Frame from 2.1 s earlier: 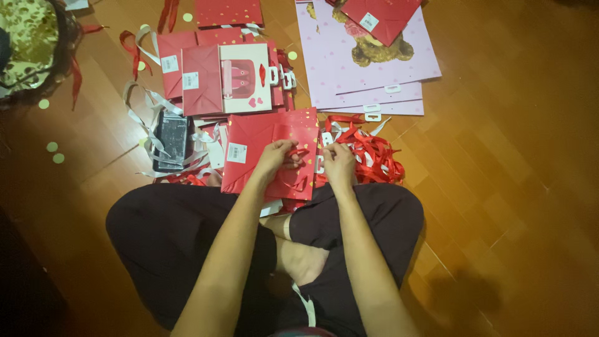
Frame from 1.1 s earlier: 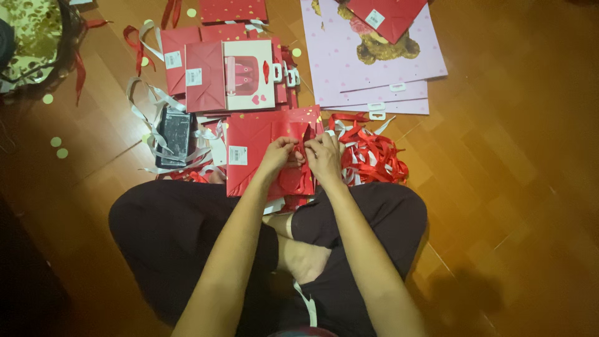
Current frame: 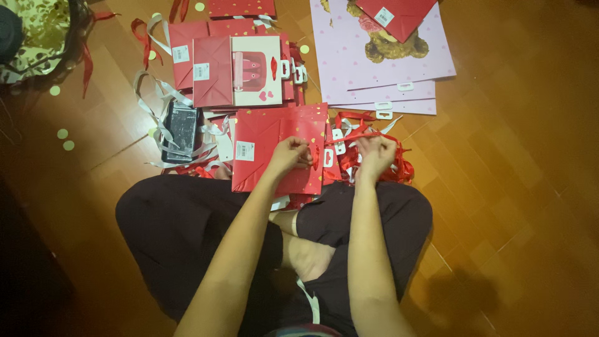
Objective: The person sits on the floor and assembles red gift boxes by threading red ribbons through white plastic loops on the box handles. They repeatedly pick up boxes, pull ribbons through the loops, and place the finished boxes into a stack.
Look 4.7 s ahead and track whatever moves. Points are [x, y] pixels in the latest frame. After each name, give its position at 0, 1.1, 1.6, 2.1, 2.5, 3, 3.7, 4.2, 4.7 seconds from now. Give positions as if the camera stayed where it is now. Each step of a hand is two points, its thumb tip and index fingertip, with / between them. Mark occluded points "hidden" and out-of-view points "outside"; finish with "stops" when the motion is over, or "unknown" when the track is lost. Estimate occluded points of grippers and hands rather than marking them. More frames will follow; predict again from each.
red gift bag with barcode sticker: [279, 150] [268, 144] [284, 142] [207, 58] [213, 63] stops
red ribbon handle: [344, 139] hidden [279, 181] [268, 92] [269, 60] stops
red ribbon handle: hidden hidden hidden hidden hidden [358, 105] [303, 133] [332, 150] [352, 162]
left hand: [305, 146]/[306, 146] [304, 159]/[301, 136] [267, 134]/[267, 102] [254, 52]/[249, 15] [343, 154]/[327, 126] [334, 161]/[315, 132] [303, 138]/[314, 141] [331, 159]/[338, 164] [337, 162]/[332, 158]
right hand: [376, 139]/[376, 139] [313, 177]/[314, 149] [295, 167]/[297, 131] [355, 136]/[351, 128] [376, 117]/[375, 110] [347, 110]/[343, 109] [318, 154]/[314, 157] [347, 133]/[339, 136] [400, 124]/[392, 119]

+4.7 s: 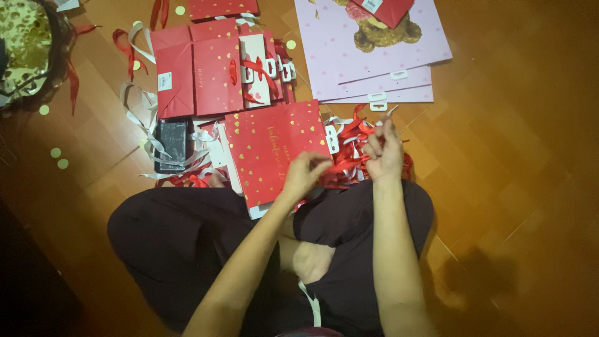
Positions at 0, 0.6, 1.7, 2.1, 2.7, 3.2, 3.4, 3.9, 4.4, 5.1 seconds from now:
red Valentine's Day gift bag: [278, 152] [275, 153] [275, 137] [258, 130] stops
red ribbon handle: [344, 165] [370, 145] [309, 125] [244, 139] hidden hidden hidden hidden hidden hidden
black plastic tray: [171, 146] [171, 146] [171, 146] [171, 146] [171, 146] [184, 123] [194, 125] [196, 117] stops
left hand: [329, 165]/[324, 160] [322, 165]/[308, 154] [303, 156]/[301, 155] [255, 149]/[245, 123] [170, 168]/[165, 154] [169, 163]/[160, 152] [169, 162]/[164, 159] [161, 151]/[146, 137] [162, 148]/[153, 142] [150, 145]/[137, 134]
right hand: [391, 123]/[383, 118] [383, 129]/[380, 129] [309, 150]/[309, 130] [245, 141]/[235, 124] [182, 150]/[174, 138] [169, 149]/[176, 132] [177, 152]/[176, 132] [171, 142]/[169, 133] [173, 132]/[176, 107] [199, 144]/[199, 139]

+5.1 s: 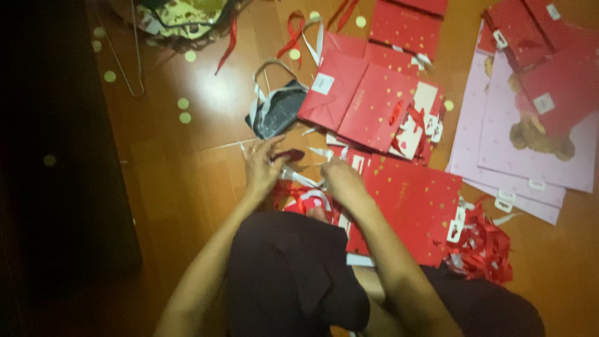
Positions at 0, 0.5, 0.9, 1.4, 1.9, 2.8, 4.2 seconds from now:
stack of red heart tags: [288, 155] [318, 188] [439, 290] [494, 297] [454, 256] [442, 252] [448, 245]
bunch of red and white ribbons: [306, 195] [320, 205] [399, 241] [555, 298] [503, 253] [513, 276] hidden
left hand: [285, 157]/[281, 141] [311, 170]/[312, 162] [393, 243]/[395, 226] [447, 247]/[442, 239] [411, 230]/[410, 203] [400, 249]/[419, 232] [427, 250]/[437, 242]
right hand: [323, 173]/[325, 168] [341, 197]/[339, 190] [407, 241]/[405, 247] [560, 281]/[546, 270] [475, 240]/[480, 235] [528, 265]/[550, 261] [431, 247]/[431, 235]

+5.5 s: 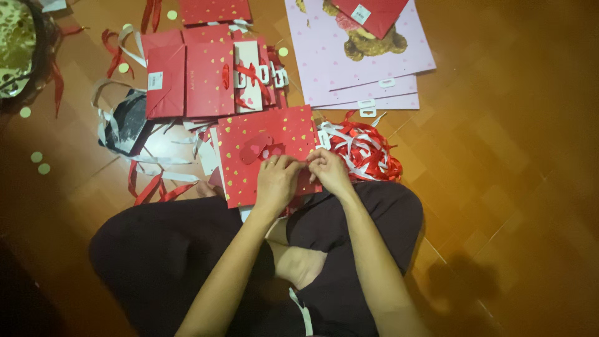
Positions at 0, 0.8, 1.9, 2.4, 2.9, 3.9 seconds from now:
red ribbon handle: [305, 163] [303, 164] [286, 152] [303, 164] [307, 156] [301, 156]
single pink-red heart tag: [301, 168] [304, 170] [302, 178] [304, 184] stops
left hand: [297, 173]/[304, 165] [305, 165]/[301, 161] [260, 127]/[262, 123] [302, 147]/[302, 145] [303, 151]/[303, 149] [279, 131]/[294, 136]
right hand: [313, 166]/[309, 161] [310, 161]/[305, 157] [311, 171]/[310, 161] [320, 155]/[321, 143] [319, 156]/[315, 147] [329, 144]/[328, 142]

